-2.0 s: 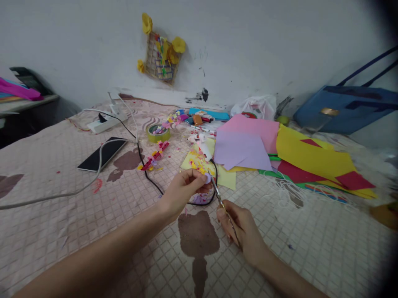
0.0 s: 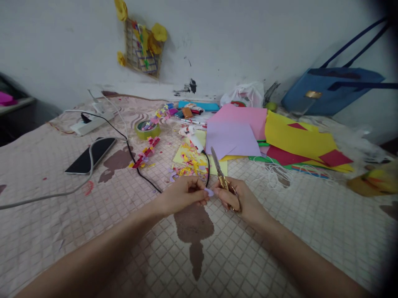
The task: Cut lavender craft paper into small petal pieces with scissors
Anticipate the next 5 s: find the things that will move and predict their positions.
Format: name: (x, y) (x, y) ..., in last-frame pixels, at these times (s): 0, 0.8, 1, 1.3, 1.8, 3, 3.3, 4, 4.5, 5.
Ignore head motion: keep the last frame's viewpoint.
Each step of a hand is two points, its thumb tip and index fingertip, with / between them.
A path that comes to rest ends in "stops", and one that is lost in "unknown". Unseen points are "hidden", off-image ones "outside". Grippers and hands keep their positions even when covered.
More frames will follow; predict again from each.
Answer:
gold-handled scissors: (222, 179) (220, 182) (220, 180) (221, 176) (213, 191) (212, 192) (224, 174) (223, 176) (216, 188) (215, 189)
small lavender paper piece: (210, 192) (209, 194) (209, 191) (207, 182) (198, 168) (198, 167) (206, 181) (210, 185) (198, 169) (197, 168)
left hand: (213, 194)/(207, 197) (212, 193)/(206, 197) (212, 191)/(207, 195) (210, 183)/(205, 188) (198, 168)/(197, 173) (197, 168)/(196, 174) (209, 181)/(204, 187) (212, 187)/(210, 191) (199, 170)/(196, 173) (199, 170)/(196, 173)
right hand: (214, 188)/(215, 195) (211, 192)/(213, 197) (211, 189)/(213, 196) (217, 183)/(216, 197) (208, 195)/(214, 209) (205, 195)/(212, 209) (218, 179)/(218, 192) (213, 186)/(217, 194) (213, 190)/(216, 205) (210, 195)/(219, 207)

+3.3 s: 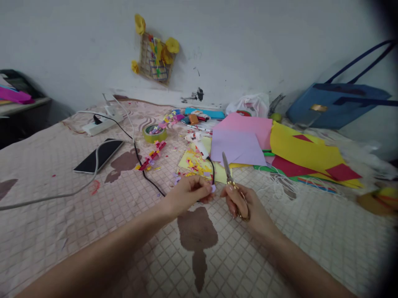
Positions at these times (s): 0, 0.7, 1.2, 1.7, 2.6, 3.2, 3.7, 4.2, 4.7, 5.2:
gold-handled scissors: (230, 181) (230, 183) (222, 195) (221, 197) (220, 199) stops
small lavender paper piece: (213, 188) (215, 192) (204, 175) stops
left hand: (216, 188)/(210, 193) (219, 194)/(215, 198) (206, 176)/(202, 179) (206, 176)/(203, 179) (204, 174)/(202, 177) (205, 175)/(202, 178) (205, 174)/(201, 178) stops
right hand: (225, 187)/(223, 200) (219, 194)/(222, 202) (219, 197)/(221, 213) (216, 202)/(224, 215) (215, 202)/(226, 217) (216, 201)/(226, 216) (215, 203)/(226, 217) stops

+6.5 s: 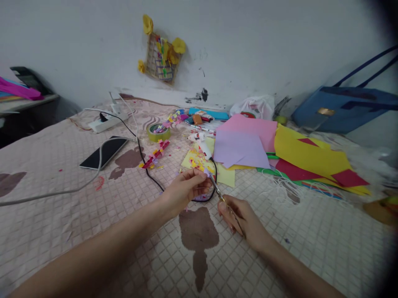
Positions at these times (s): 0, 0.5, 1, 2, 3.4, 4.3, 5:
small lavender paper piece: (207, 174) (207, 174) (207, 173) (205, 175) (201, 179) stops
left hand: (207, 175)/(204, 178) (208, 176)/(206, 179) (208, 177)/(205, 180) (206, 177)/(202, 179) (203, 181)/(201, 181) (199, 186)/(197, 184) (202, 184)/(198, 181)
right hand: (219, 202)/(225, 218) (219, 203)/(226, 219) (216, 203)/(224, 219) (218, 205)/(226, 221) (217, 208)/(230, 221) (222, 210)/(232, 226) (222, 209)/(232, 224)

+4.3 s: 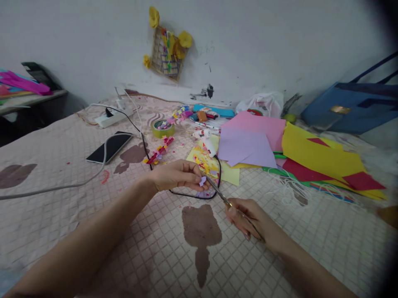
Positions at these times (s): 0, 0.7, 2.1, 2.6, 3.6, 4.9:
small lavender paper piece: (203, 180) (205, 179) (206, 179) (203, 181) (201, 191) (199, 192)
left hand: (203, 183)/(201, 181) (206, 181)/(203, 178) (207, 180)/(205, 178) (204, 183)/(202, 181) (203, 191)/(200, 190) (202, 195)/(200, 193)
right hand: (226, 208)/(236, 225) (226, 207)/(236, 223) (226, 206)/(238, 224) (224, 211)/(241, 224) (233, 214)/(243, 231) (232, 218)/(244, 231)

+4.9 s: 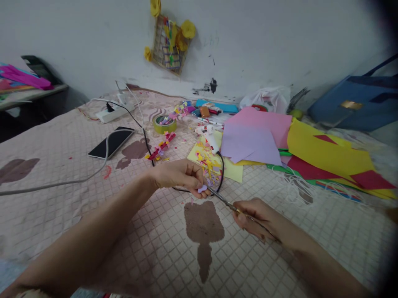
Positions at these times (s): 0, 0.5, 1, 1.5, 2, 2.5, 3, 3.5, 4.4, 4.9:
gold-handled scissors: (232, 207) (232, 207) (232, 201) (241, 182) (242, 178) (239, 180) (236, 190) (235, 193) (239, 178) (242, 179)
small lavender paper piece: (202, 189) (202, 189) (203, 188) (217, 177) (225, 188) (225, 193) (220, 175) (217, 171) (224, 180) (226, 185)
left hand: (205, 192)/(203, 189) (205, 191)/(202, 188) (207, 188)/(202, 187) (219, 177)/(213, 180) (228, 188)/(222, 191) (229, 191)/(222, 196) (221, 176)/(217, 180) (218, 172)/(215, 175) (225, 180)/(221, 183) (229, 189)/(225, 188)
right hand: (236, 215)/(248, 229) (235, 213)/(248, 229) (233, 209)/(243, 224) (232, 188)/(232, 198) (229, 188)/(228, 191) (228, 190)/(228, 196) (235, 192)/(231, 209) (235, 199)/(238, 215) (225, 189)/(223, 191) (231, 190)/(231, 194)

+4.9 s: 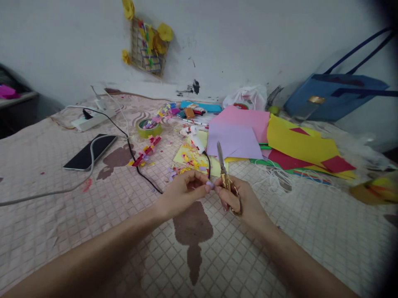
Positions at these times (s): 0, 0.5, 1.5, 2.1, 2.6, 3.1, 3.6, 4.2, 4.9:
gold-handled scissors: (225, 176) (225, 175) (212, 190) (211, 191) (211, 191) (213, 191) (216, 191) (216, 191) (236, 176)
small lavender paper piece: (210, 185) (209, 185) (199, 170) (198, 169) (198, 168) (198, 168) (197, 169) (198, 169) hidden
left hand: (212, 188)/(209, 187) (211, 185)/(205, 188) (200, 169)/(197, 174) (198, 168)/(196, 174) (197, 168)/(196, 173) (199, 168)/(196, 173) (198, 168)/(195, 173) (199, 168)/(195, 173) (185, 157)/(181, 161)
right hand: (215, 188)/(216, 192) (214, 184)/(214, 190) (208, 195)/(211, 211) (206, 196)/(212, 212) (205, 197)/(211, 211) (211, 194)/(214, 211) (213, 195)/(224, 212) (213, 196)/(225, 212) (232, 183)/(242, 188)

